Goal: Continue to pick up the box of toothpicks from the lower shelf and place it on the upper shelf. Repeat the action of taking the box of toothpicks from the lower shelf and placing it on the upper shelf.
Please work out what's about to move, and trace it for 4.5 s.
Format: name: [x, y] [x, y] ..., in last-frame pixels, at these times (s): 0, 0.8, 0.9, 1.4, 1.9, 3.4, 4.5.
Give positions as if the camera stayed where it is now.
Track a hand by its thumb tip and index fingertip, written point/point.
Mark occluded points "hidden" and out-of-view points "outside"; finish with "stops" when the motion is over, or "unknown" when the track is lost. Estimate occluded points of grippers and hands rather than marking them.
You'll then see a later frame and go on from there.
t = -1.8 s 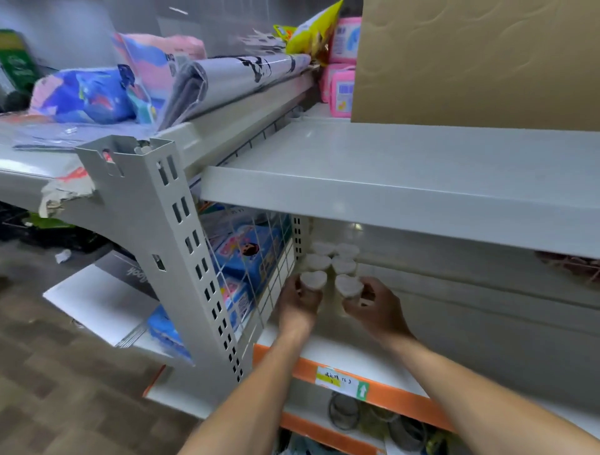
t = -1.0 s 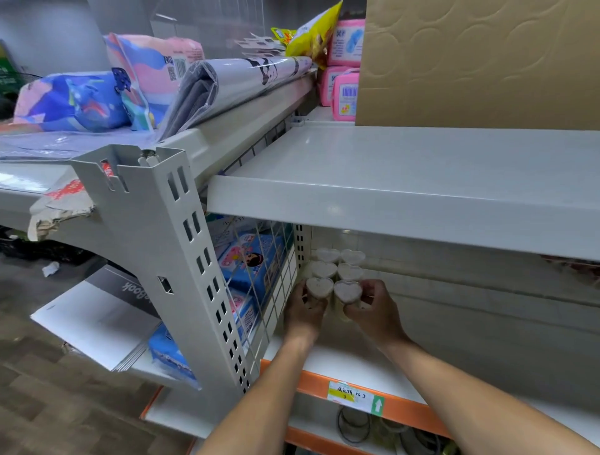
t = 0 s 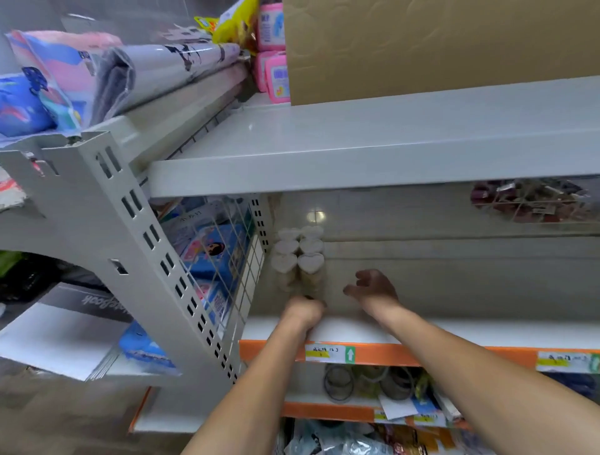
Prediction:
left hand: [324, 306]/[321, 306] [571, 320]/[572, 317] outside outside outside outside outside
right hand: [344, 289]/[355, 277] [596, 334]/[592, 326] outside outside outside outside outside

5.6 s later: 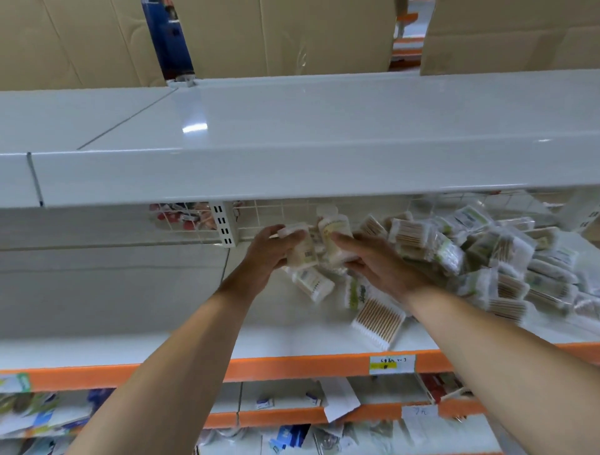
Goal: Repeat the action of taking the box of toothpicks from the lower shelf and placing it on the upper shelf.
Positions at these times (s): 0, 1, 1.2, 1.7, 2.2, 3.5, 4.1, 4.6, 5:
heart-shaped toothpick box: [298, 246] [173, 308] [127, 321] outside outside outside outside outside outside
heart-shaped toothpick box: [337, 238] [220, 286] [179, 296] [41, 326] outside outside outside outside outside
left hand: [305, 234]/[298, 232] [175, 292]/[152, 284] [128, 303]/[104, 295] outside outside outside outside outside outside
right hand: [337, 238]/[327, 240] [208, 296]/[212, 289] [166, 305]/[169, 298] [12, 343]/[28, 328] outside outside outside outside outside

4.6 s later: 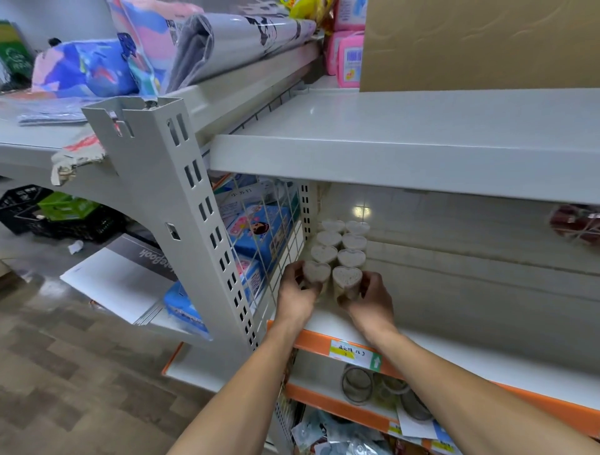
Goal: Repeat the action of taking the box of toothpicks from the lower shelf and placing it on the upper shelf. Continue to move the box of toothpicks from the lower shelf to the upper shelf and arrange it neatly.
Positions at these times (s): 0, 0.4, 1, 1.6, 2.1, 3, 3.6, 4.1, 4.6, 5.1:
left hand: [320, 279]/[306, 262] [322, 282]/[309, 262] [319, 302]/[299, 275] [359, 319]/[351, 315] [481, 327]/[477, 324] outside outside outside outside outside
right hand: [337, 296]/[356, 278] [339, 296]/[354, 278] [345, 309]/[367, 283] [385, 309]/[385, 296] [499, 329]/[494, 318] outside outside outside outside outside

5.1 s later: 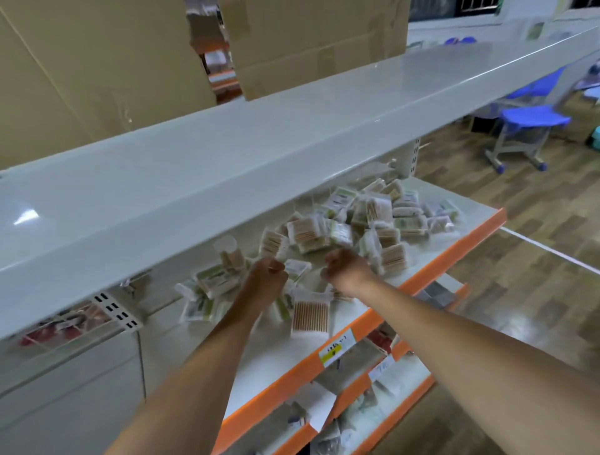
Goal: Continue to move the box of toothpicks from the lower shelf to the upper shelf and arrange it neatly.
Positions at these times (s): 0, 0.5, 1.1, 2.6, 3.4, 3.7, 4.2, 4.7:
heart-shaped toothpick box: hidden hidden hidden [238, 307] [207, 290] [195, 295] [158, 348] [118, 432]
heart-shaped toothpick box: hidden hidden hidden [280, 259] [253, 263] [241, 269] [203, 308] [166, 368]
left hand: [282, 274]/[286, 274] [279, 271]/[287, 273] [254, 281]/[256, 275] [245, 316]/[231, 307] [210, 285]/[213, 282] [199, 287]/[199, 291] [172, 339]/[168, 345] [125, 414]/[108, 425]
right hand: [322, 268]/[323, 264] [314, 256]/[305, 243] [315, 247]/[297, 235] [271, 257]/[268, 258] [246, 260]/[245, 257] [231, 272]/[230, 270] [193, 318]/[195, 308] [153, 385]/[152, 371]

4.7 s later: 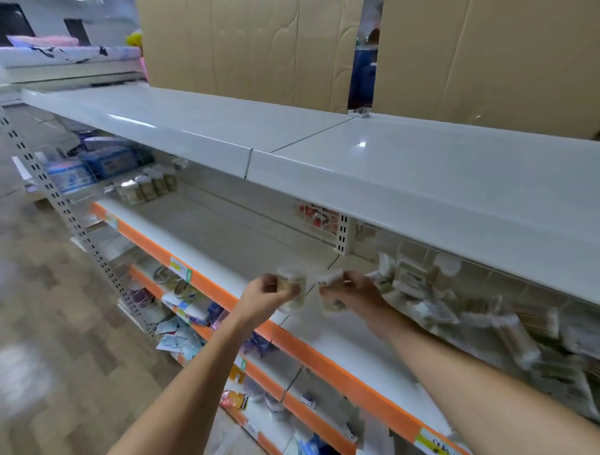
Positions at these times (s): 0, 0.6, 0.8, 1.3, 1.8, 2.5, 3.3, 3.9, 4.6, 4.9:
heart-shaped toothpick box: [291, 290] [207, 265] [177, 256] [129, 243] [102, 214] [95, 195] [106, 192] [113, 193] stops
heart-shaped toothpick box: [332, 291] [245, 265] [213, 256] [160, 235] [127, 205] [110, 192] [89, 187] [93, 186] [96, 186] [101, 189]
left hand: [300, 286]/[291, 282] [213, 264]/[209, 262] [183, 254]/[180, 252] [134, 241]/[131, 240] [106, 211]/[104, 212] [97, 195]/[94, 191] [103, 196]/[109, 186] [110, 198]/[113, 186] [110, 199]/[114, 185] [103, 199]/[108, 183]
right hand: [320, 290]/[325, 283] [238, 264]/[250, 259] [210, 256]/[222, 254] [164, 237]/[174, 234] [132, 210]/[141, 209] [117, 197]/[133, 196] [108, 200]/[117, 193] [110, 199]/[122, 193] [112, 198]/[126, 192] [108, 202]/[134, 197]

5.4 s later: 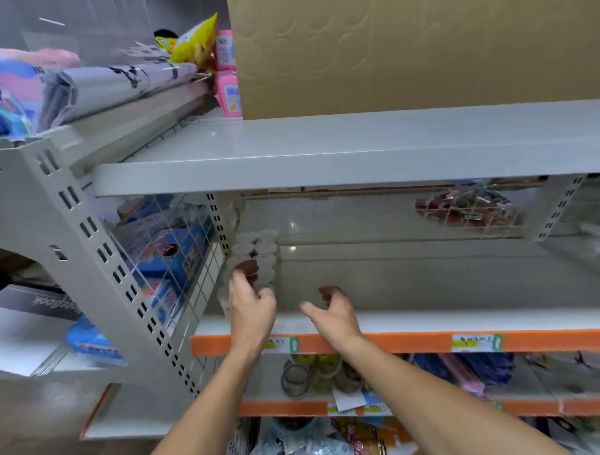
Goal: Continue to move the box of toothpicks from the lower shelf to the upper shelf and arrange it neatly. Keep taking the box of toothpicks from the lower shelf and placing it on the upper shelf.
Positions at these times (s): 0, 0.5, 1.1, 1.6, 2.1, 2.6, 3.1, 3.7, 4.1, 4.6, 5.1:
left hand: [263, 292]/[255, 272] [390, 290]/[390, 279] [542, 291]/[545, 286] outside outside outside outside outside outside outside outside
right hand: [301, 303]/[317, 289] [420, 304]/[422, 302] [561, 310]/[569, 311] outside outside outside outside outside outside outside outside

